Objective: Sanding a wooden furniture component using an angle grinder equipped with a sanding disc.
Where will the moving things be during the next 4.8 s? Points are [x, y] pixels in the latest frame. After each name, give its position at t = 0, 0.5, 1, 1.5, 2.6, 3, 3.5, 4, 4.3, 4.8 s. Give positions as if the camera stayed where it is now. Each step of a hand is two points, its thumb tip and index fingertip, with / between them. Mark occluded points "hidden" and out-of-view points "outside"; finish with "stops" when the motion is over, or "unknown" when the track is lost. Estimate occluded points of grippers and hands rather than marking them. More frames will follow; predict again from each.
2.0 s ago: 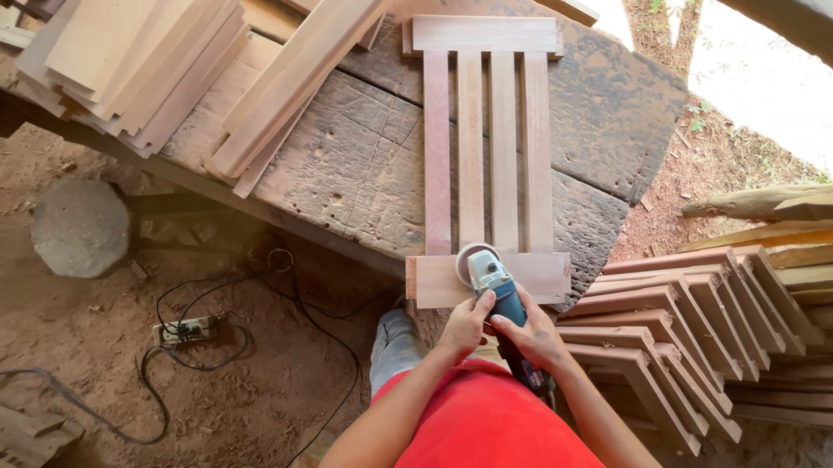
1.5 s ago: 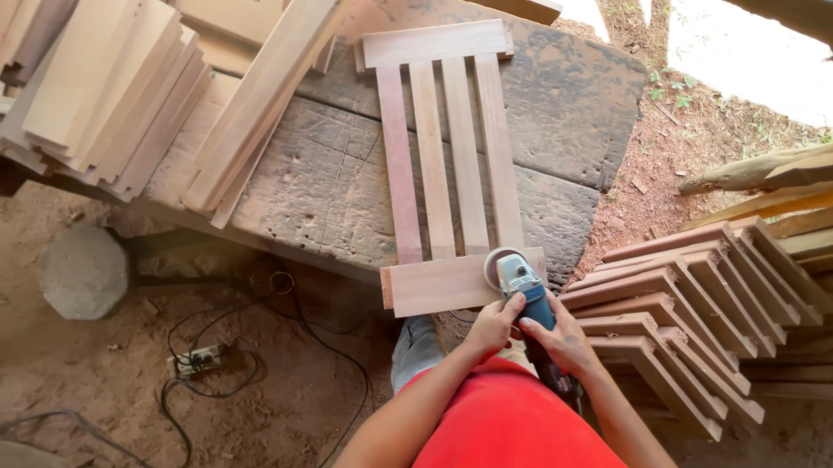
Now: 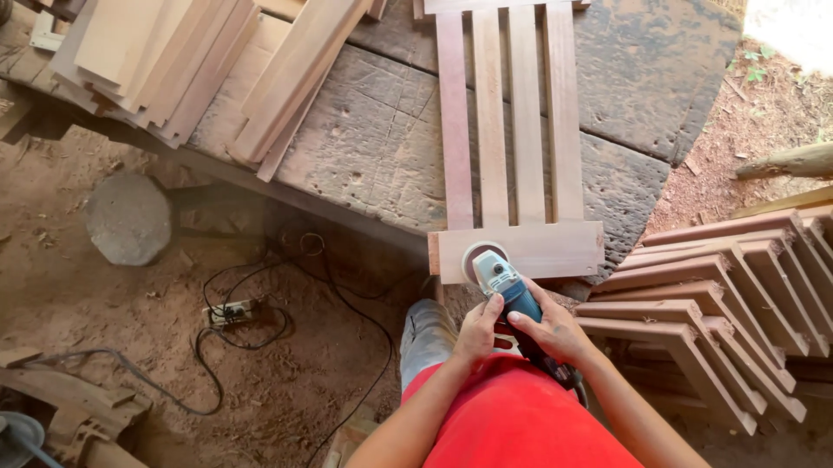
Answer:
blue angle grinder with sanding disc: [517, 303] [479, 303] [539, 313] [577, 316] [585, 295] [577, 320] [554, 293] [581, 283] [589, 308] [526, 304]
left hand: [498, 293]/[508, 308] [453, 304]/[475, 305] [515, 300]/[530, 317] [557, 301]/[566, 317] [565, 280]/[575, 300] [557, 307]/[569, 324] [529, 281]/[545, 298] [567, 263]/[565, 282] [570, 296]/[576, 312] [503, 297]/[521, 309]
right hand: [501, 316]/[512, 276] [482, 324]/[485, 277] [536, 327]/[547, 289] [574, 330]/[585, 297] [582, 310]/[592, 276] [574, 336]/[584, 301] [551, 308]/[559, 271] [569, 291]/[584, 257] [585, 322]/[588, 289] [526, 319]/[526, 279]

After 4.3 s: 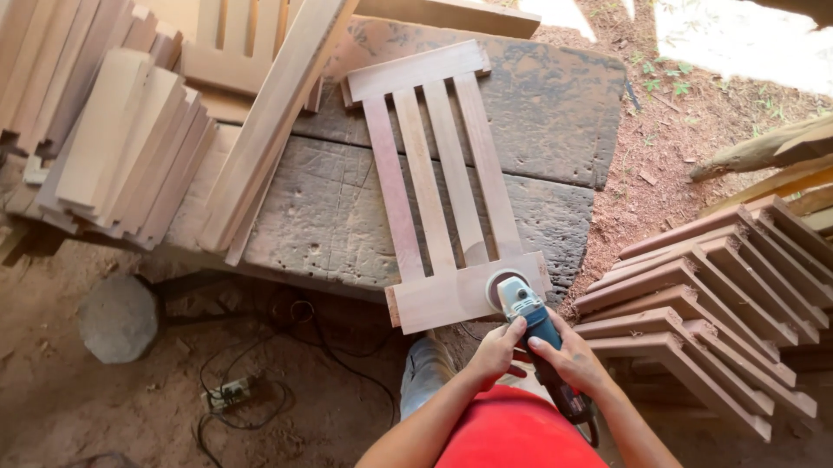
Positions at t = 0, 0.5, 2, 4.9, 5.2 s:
blue angle grinder with sanding disc: [539, 328] [479, 335] [427, 343] hidden [670, 381]
slatted wooden panel with pink slat: [444, 183] [444, 183] [444, 183] [492, 212] [441, 240]
left hand: [518, 320]/[532, 334] [456, 333]/[479, 341] [403, 344]/[428, 349] [490, 291]/[493, 258] [506, 311]/[489, 282]
right hand: [535, 343]/[536, 309] [479, 350]/[476, 311] [423, 356]/[422, 322] unknown

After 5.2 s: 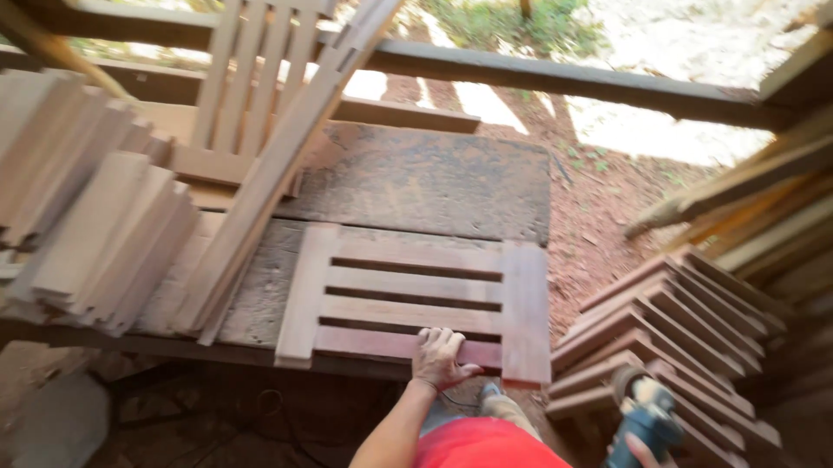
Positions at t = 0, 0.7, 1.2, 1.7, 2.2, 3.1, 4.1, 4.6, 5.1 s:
blue angle grinder with sanding disc: [644, 429] [552, 367] [538, 362] [501, 359] [443, 364] [361, 371] [374, 368] [357, 369] [381, 369]
left hand: [479, 367]/[461, 340] [545, 362]/[548, 376] [528, 346]/[535, 369] [487, 347]/[500, 368] [430, 353]/[446, 376] [353, 364]/[371, 387] [365, 368]/[383, 368] [348, 371]/[367, 368] [371, 371]/[389, 369]
right hand: [630, 441]/[627, 426] [544, 385]/[555, 352] [528, 373]/[539, 347] [491, 374]/[503, 342] [424, 382]/[443, 341] [330, 394]/[356, 346] [365, 381]/[376, 343] [346, 383]/[355, 344] [370, 384]/[382, 343]

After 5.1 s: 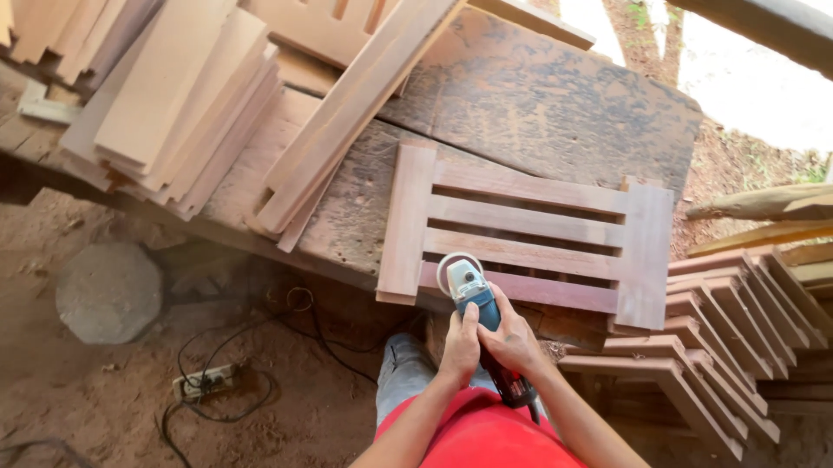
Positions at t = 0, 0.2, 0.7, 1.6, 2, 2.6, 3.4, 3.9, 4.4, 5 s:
blue angle grinder with sanding disc: [480, 311] [513, 315] [570, 325] [629, 341] [676, 355] [638, 343] [596, 328] [542, 317] [498, 311] [454, 310]
left hand: [470, 311]/[479, 310] [502, 314]/[510, 313] [557, 320]/[562, 325] [625, 329]/[606, 344] [678, 337]/[655, 347] [647, 323]/[616, 328] [592, 313]/[578, 325] [536, 304]/[533, 318] [494, 302]/[499, 316] [442, 301]/[452, 309]
right hand: [476, 327]/[488, 285] [510, 330]/[520, 290] [570, 338]/[580, 303] [625, 349]/[638, 318] [660, 365]/[675, 341] [631, 347]/[648, 318] [584, 335]/[599, 300] [525, 327]/[544, 287] [478, 324]/[496, 280] [437, 327]/[455, 278]

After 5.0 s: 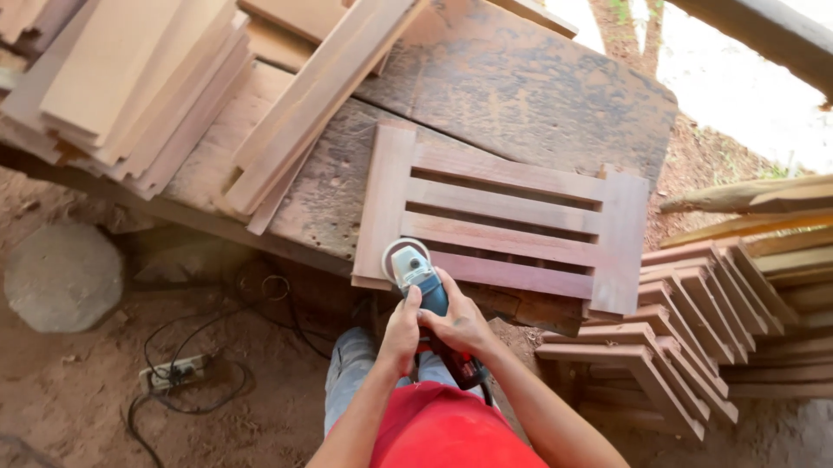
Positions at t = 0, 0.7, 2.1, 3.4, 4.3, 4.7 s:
blue angle grinder with sanding disc: [428, 298] [540, 321] [637, 339] [549, 311] [471, 296] [439, 303]
left hand: [416, 289]/[428, 297] [530, 311]/[526, 324] [644, 327]/[619, 340] [548, 301]/[541, 321] [461, 290]/[466, 303] [427, 295]/[439, 307]
right hand: [409, 314]/[429, 265] [532, 329]/[548, 291] [631, 340]/[641, 321] [534, 320]/[549, 285] [453, 308]/[469, 267] [425, 318]/[442, 271]

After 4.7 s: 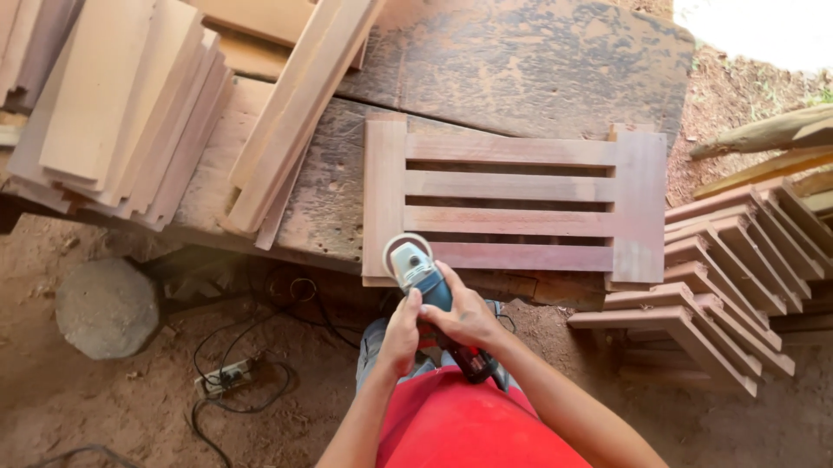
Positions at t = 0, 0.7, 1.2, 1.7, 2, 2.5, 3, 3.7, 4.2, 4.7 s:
blue angle grinder with sanding disc: [431, 292] [534, 299] [587, 302] [653, 307] [608, 295] [536, 286] [467, 277] [496, 284] [588, 303] [651, 301]
left hand: [418, 286]/[433, 296] [518, 289]/[520, 299] [578, 291]/[568, 300] [661, 295]/[631, 306] [616, 282]/[586, 298] [542, 277]/[534, 291] [460, 268]/[469, 280] [480, 279]/[495, 284] [581, 294]/[575, 307] [648, 283]/[632, 312]
right hand: [416, 310]/[432, 260] [524, 309]/[540, 269] [581, 309]/[596, 272] [640, 310]/[659, 285] [598, 304]/[613, 273] [520, 297]/[534, 256] [451, 295]/[464, 249] [488, 301]/[500, 256] [582, 312]/[596, 273] [637, 304]/[653, 274]

